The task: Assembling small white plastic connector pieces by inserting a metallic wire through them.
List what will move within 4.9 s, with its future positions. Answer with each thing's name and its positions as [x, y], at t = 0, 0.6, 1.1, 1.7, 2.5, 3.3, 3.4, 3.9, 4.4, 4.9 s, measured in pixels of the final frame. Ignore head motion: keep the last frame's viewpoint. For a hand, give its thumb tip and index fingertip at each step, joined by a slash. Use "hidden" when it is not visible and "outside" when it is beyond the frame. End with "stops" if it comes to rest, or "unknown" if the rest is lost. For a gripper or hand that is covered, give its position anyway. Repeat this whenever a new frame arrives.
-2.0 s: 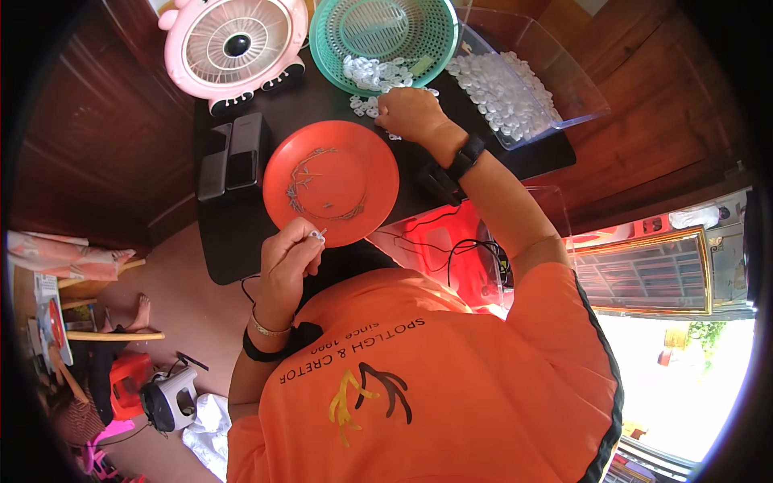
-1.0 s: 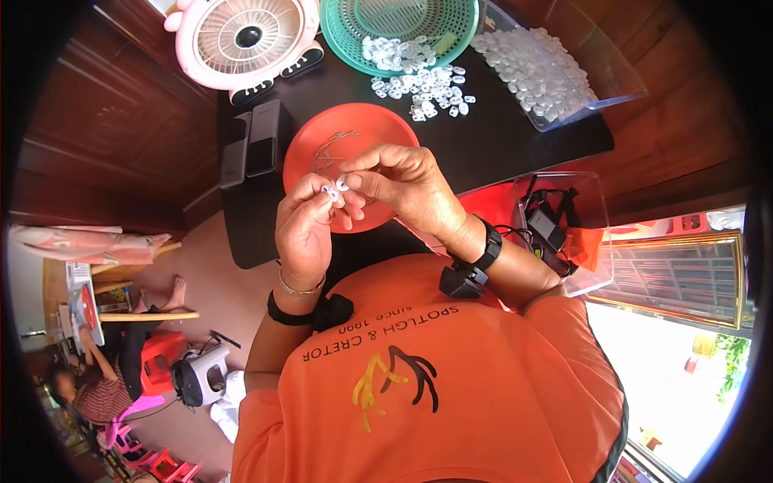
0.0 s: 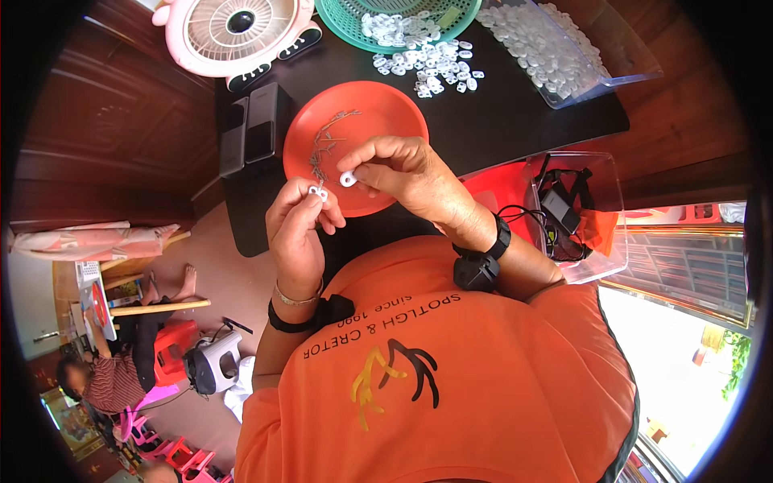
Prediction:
white plastic connector with metal pin: [318, 192] [322, 194] [326, 186] [336, 189] [334, 187] [345, 194] [349, 192] [347, 191] hidden hidden
white plastic connector piece: [348, 179] [337, 196] [346, 168] [345, 171] [341, 178] [346, 189] [350, 187] [349, 189] hidden hidden
left hand: [310, 193]/[325, 201] [312, 193]/[329, 200] [321, 187]/[332, 197] [334, 190]/[337, 206] [334, 188]/[339, 207] [329, 182]/[347, 195] [329, 183]/[346, 198] [330, 186]/[347, 205] [323, 195]/[346, 200] [326, 202]/[346, 209]
right hand: [355, 174]/[342, 167] [351, 202]/[343, 193] [355, 177]/[345, 164] [359, 172]/[349, 163] [351, 189]/[345, 177] [347, 207]/[344, 182] [347, 206]/[345, 184] [355, 195]/[355, 181] [483, 22]/[485, 5] [442, 81]/[449, 77]

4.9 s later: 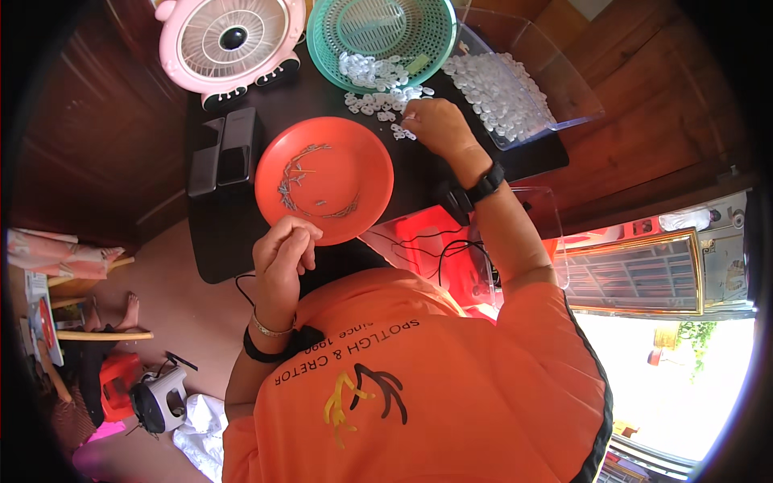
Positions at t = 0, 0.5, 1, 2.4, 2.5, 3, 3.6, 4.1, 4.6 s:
white plastic connector piece: hidden hidden hidden [331, 236] [330, 238] [321, 240] [287, 235] stops
left hand: [300, 229]/[317, 238] [276, 227]/[294, 235] [281, 231]/[300, 236] [321, 230]/[336, 239] [321, 235]/[330, 241] [313, 236]/[321, 241] [281, 235]/[288, 243] stops
right hand: [404, 123]/[410, 120] [411, 121]/[414, 117] [390, 117]/[394, 113] [341, 235]/[334, 230] [341, 239]/[331, 231] [334, 242]/[319, 231] [311, 177]/[292, 170] [349, 170]/[342, 171] [332, 196]/[328, 192]

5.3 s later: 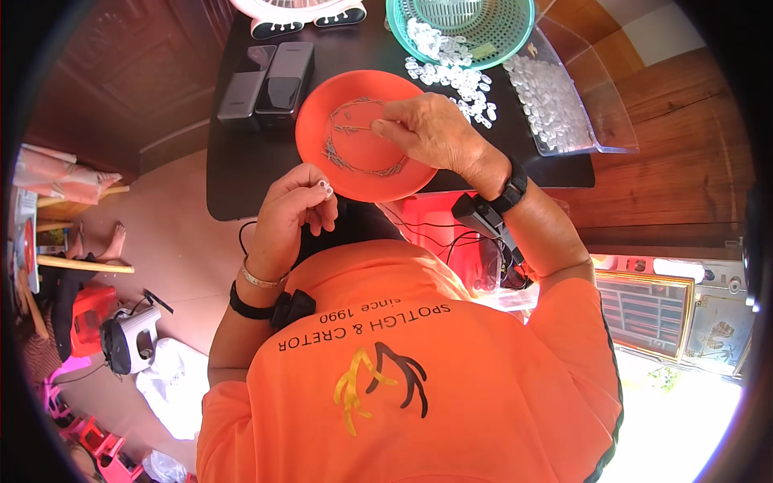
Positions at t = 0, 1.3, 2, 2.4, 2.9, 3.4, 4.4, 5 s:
white plastic connector piece: [326, 188] [381, 155] [388, 154] [390, 158] [379, 148] [382, 143] [382, 161] [385, 169]
thin metal wire pin: [366, 129] hidden hidden hidden [393, 137] [389, 138] [387, 155] [380, 154]
left hand: [319, 187]/[324, 196] [378, 154]/[377, 163] [385, 154]/[377, 157] [387, 157]/[380, 163] [378, 144]/[372, 153] [383, 143]/[376, 157] [379, 160]/[367, 172] [382, 168]/[365, 179]
right hand: [380, 126]/[386, 123] [386, 142]/[385, 153] [398, 136]/[398, 143] [390, 141]/[388, 157] [403, 136]/[399, 141] [403, 136]/[398, 142] [397, 155]/[398, 159] [395, 161]/[401, 162]

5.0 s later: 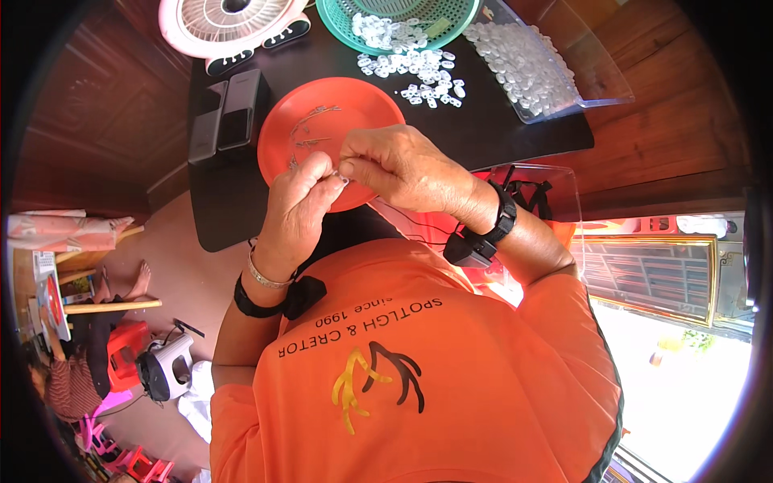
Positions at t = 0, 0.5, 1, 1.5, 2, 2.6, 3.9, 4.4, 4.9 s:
white plastic connector piece: [342, 178] [322, 173] [328, 183] [325, 175] [311, 176] [302, 181] [311, 181] [313, 181] [317, 180]
thin metal wire pin: [333, 164] [327, 165] [333, 175] [330, 167] [315, 168] hidden [314, 173] [317, 173] hidden
white plastic connector piece: hidden hidden hidden [380, 97] [324, 157] [314, 180] [321, 162] [320, 164] [315, 170]
left hand: [338, 177]/[325, 191] [318, 174]/[318, 187] [324, 184]/[322, 198] [321, 177]/[323, 190] [304, 177]/[308, 193] [288, 180]/[300, 191] [305, 179]/[305, 199] stops
right hand: [347, 168]/[356, 167] [381, 65]/[382, 65] [391, 75]/[388, 70] [385, 93]/[374, 89] [334, 154]/[318, 146] [326, 187]/[308, 175] [330, 158]/[317, 152] [331, 159]/[319, 156] [326, 171]/[316, 165]

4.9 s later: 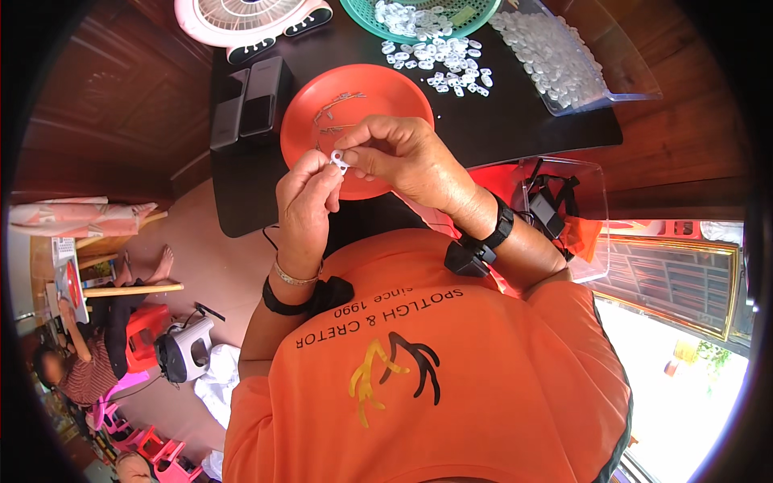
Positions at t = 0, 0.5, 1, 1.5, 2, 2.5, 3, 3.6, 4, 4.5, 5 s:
white plastic connector piece: [341, 168] [341, 169] [347, 173] [345, 178] [346, 184] hidden hidden hidden hidden hidden hidden
white plastic connector piece: [338, 157] [336, 157] [344, 164] [343, 170] [346, 180] hidden hidden hidden hidden hidden hidden
left hand: [330, 164]/[329, 189] [331, 164]/[336, 185] [331, 161]/[347, 171] [321, 164]/[332, 186] [321, 171]/[330, 193] [307, 170]/[331, 182] [313, 173]/[333, 187] [324, 179]/[342, 193] [320, 184]/[338, 197] [351, 179]/[365, 181] [334, 175]/[343, 191]
right hand: [349, 158]/[339, 152] [348, 163]/[339, 152] [350, 188]/[336, 161] [336, 197]/[341, 163] [337, 200]/[343, 184] [505, 35]/[513, 15] [439, 79]/[441, 74] [436, 76]/[438, 75] [435, 80]/[435, 77] [357, 151]/[348, 147] [359, 185]/[353, 177]

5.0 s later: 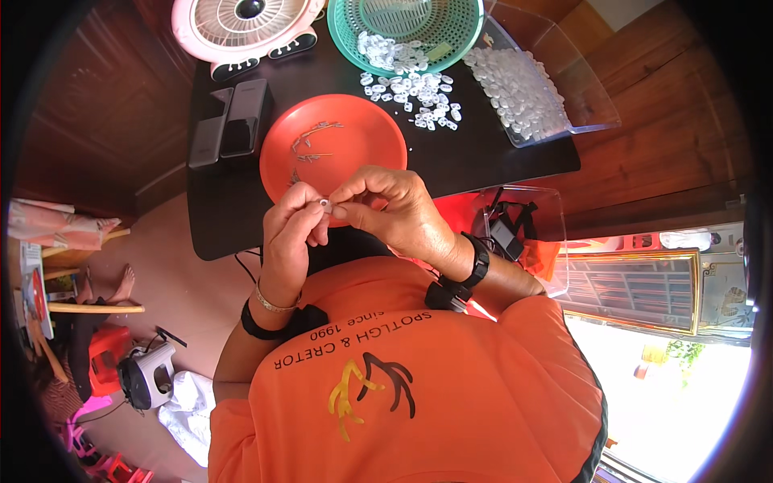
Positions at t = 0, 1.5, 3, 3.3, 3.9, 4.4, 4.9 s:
white plastic connector piece: [325, 204] [293, 207] [322, 201] [324, 202] [328, 204] [313, 209] [315, 209]
left hand: [315, 201]/[322, 217] [287, 208]/[294, 223] [317, 202]/[321, 219] [319, 203]/[322, 220] [323, 203]/[322, 224] [307, 209]/[307, 228] [310, 210]/[311, 227]
right hand: [340, 212]/[334, 204] [350, 144]/[351, 137] [337, 184]/[334, 173] [336, 186]/[334, 175] [336, 195]/[336, 184] [413, 79]/[412, 72] [402, 90]/[397, 86]

